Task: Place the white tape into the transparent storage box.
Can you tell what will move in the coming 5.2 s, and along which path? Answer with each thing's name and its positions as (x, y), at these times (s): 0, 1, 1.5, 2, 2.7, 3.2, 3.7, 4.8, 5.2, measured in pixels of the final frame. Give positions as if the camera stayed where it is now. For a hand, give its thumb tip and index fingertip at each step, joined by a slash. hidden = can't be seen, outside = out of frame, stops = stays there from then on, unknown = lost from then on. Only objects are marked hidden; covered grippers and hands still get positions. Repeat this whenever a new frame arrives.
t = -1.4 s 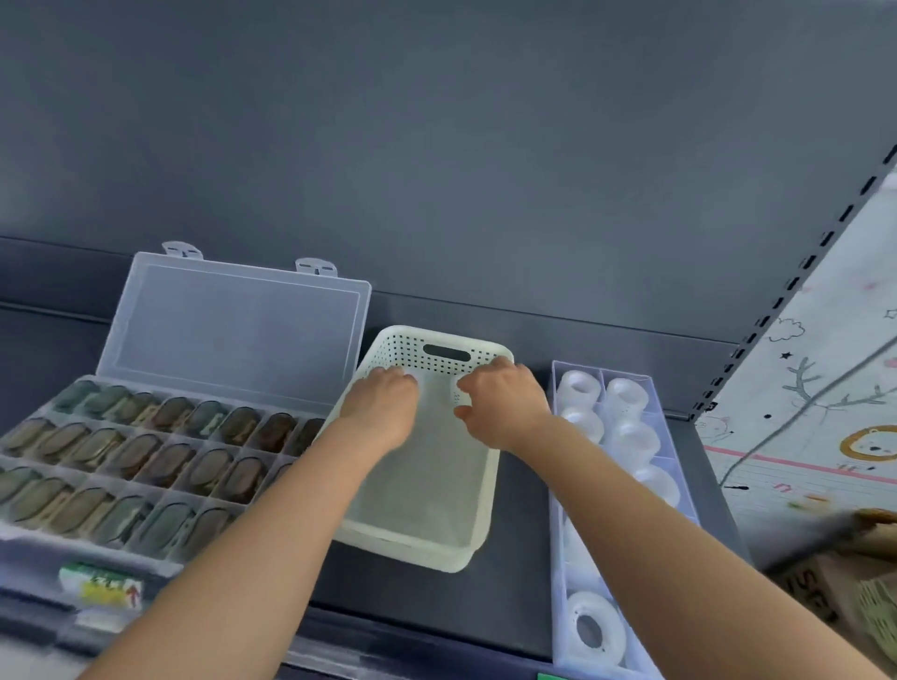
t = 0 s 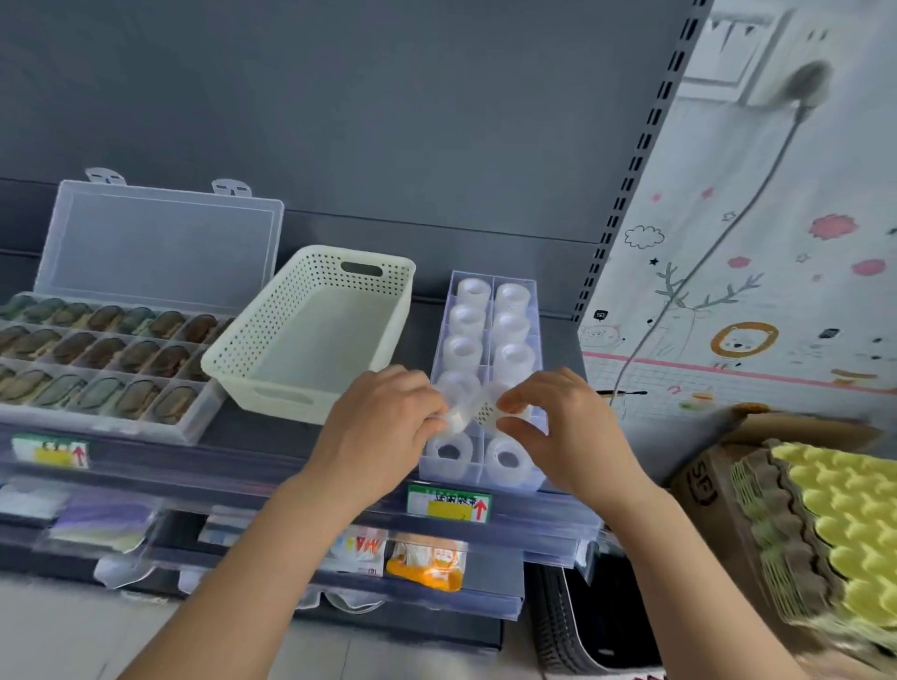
white tape roll: (457, 400) (456, 438) (459, 436) (462, 434) (462, 434) hidden hidden hidden hidden
white tape roll: (502, 407) (506, 445) (525, 448) (525, 448) (525, 448) hidden hidden hidden hidden
white perforated plastic basket: (317, 334) (317, 334) (317, 334) (316, 341) (88, 390) outside outside outside outside
left hand: (438, 420)/(437, 422) (443, 440)/(449, 443) (266, 342)/(244, 312) (223, 337)/(241, 337) outside outside outside outside outside
right hand: (500, 423)/(501, 409) (502, 426)/(498, 432) (354, 359)/(392, 356) (395, 354)/(392, 356) (234, 385)/(212, 384) outside outside outside outside

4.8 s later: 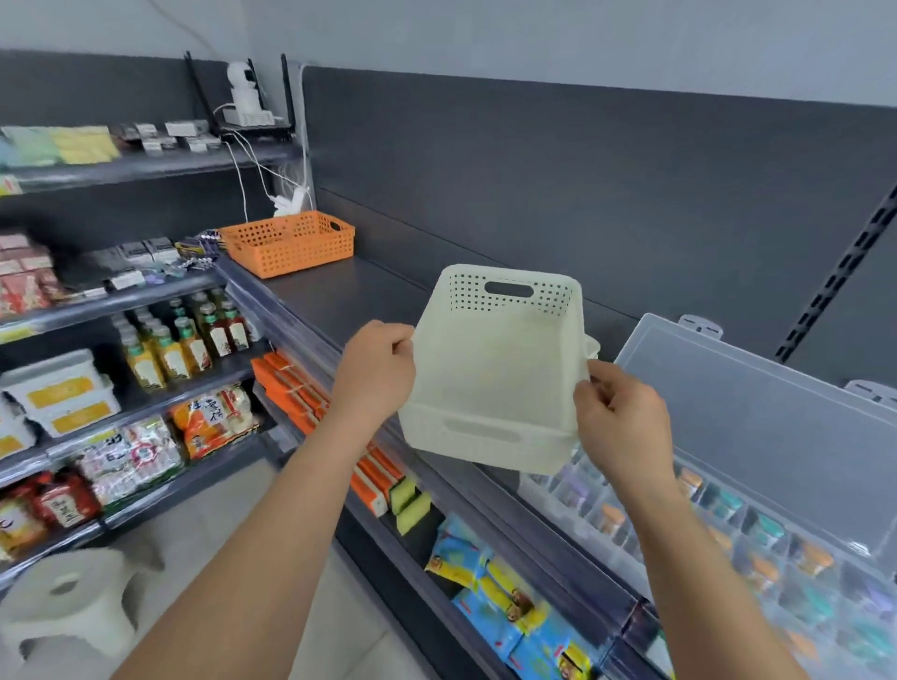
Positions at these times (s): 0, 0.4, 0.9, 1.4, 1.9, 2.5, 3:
white perforated plastic basket: (496, 367) (490, 330) (476, 312) (474, 331) (476, 338) (366, 265) (282, 233)
pale yellow plastic basket: (556, 409) (556, 409) (556, 409) (556, 409) (458, 401) (354, 327) (273, 281)
left hand: (389, 346)/(405, 361) (416, 309)/(432, 314) (426, 287)/(438, 301) (435, 307)/(437, 316) (440, 318)/(458, 308) (334, 253)/(351, 241) (266, 225)/(281, 217)
right hand: (593, 387)/(567, 382) (568, 346)/(561, 346) (536, 352)/(545, 333) (534, 382)/(554, 384) (528, 367)/(556, 354) (417, 292)/(434, 271) (324, 258)/(318, 248)

